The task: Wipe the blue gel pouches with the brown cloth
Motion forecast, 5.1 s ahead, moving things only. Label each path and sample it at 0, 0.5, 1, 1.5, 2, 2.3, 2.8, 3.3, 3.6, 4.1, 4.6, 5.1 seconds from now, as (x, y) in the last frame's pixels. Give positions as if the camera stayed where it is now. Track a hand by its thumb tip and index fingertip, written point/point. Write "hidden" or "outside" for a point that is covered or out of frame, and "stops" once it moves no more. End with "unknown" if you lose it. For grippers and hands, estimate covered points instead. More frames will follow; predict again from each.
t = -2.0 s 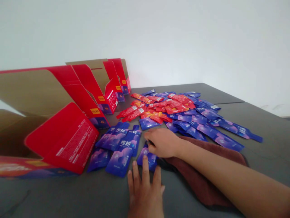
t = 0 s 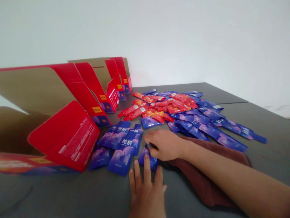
right hand: (151, 149)/(149, 146) (154, 138)/(153, 136) (152, 149)/(151, 148) (152, 141)/(151, 139) (150, 150)/(149, 146) (149, 148)/(149, 145) (151, 146)/(150, 144) (153, 139)/(152, 136) (150, 149)/(149, 146) (153, 139)/(152, 136) (149, 149)/(147, 144) (148, 154)/(147, 150)

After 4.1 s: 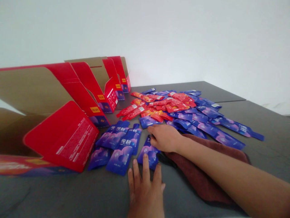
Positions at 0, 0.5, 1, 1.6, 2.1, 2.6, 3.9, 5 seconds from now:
right hand: (151, 138)/(151, 135) (148, 148)/(146, 143) (147, 153)/(145, 149) (148, 149)/(147, 145) (149, 145)/(148, 142) (147, 152)/(146, 149) (150, 145)/(148, 142) (151, 139)/(151, 137)

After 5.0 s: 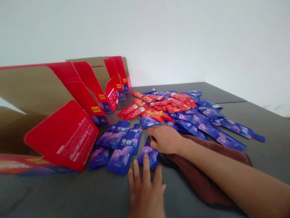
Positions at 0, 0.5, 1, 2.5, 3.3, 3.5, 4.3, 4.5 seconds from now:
right hand: (152, 140)/(151, 137) (147, 150)/(147, 147) (151, 146)/(149, 143) (150, 151)/(148, 148) (151, 148)/(150, 146) (149, 155)/(148, 153) (149, 153)/(148, 151) (149, 145)/(148, 143)

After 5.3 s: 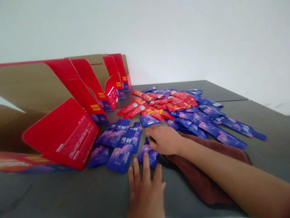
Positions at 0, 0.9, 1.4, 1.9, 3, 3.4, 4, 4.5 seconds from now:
right hand: (150, 140)/(149, 139) (150, 142)/(149, 140) (150, 141)/(148, 139) (150, 144)/(149, 142) (148, 151)/(148, 148) stops

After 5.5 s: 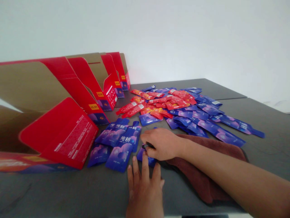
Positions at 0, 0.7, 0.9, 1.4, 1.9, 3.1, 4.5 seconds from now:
right hand: (146, 150)/(146, 146) (147, 150)/(146, 146) (147, 150)/(146, 146) (148, 142)/(147, 139) (149, 144)/(148, 142) (149, 144)/(147, 141) (148, 151)/(147, 149)

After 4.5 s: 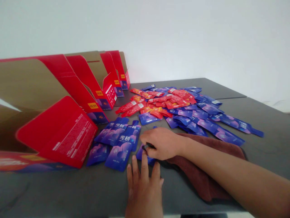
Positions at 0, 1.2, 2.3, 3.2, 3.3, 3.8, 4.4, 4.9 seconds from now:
right hand: (147, 150)/(147, 148) (148, 146)/(147, 143) (147, 146)/(146, 142) (147, 144)/(146, 140) (148, 141)/(147, 138) (148, 141)/(147, 139) (147, 143)/(146, 140) (148, 140)/(147, 138)

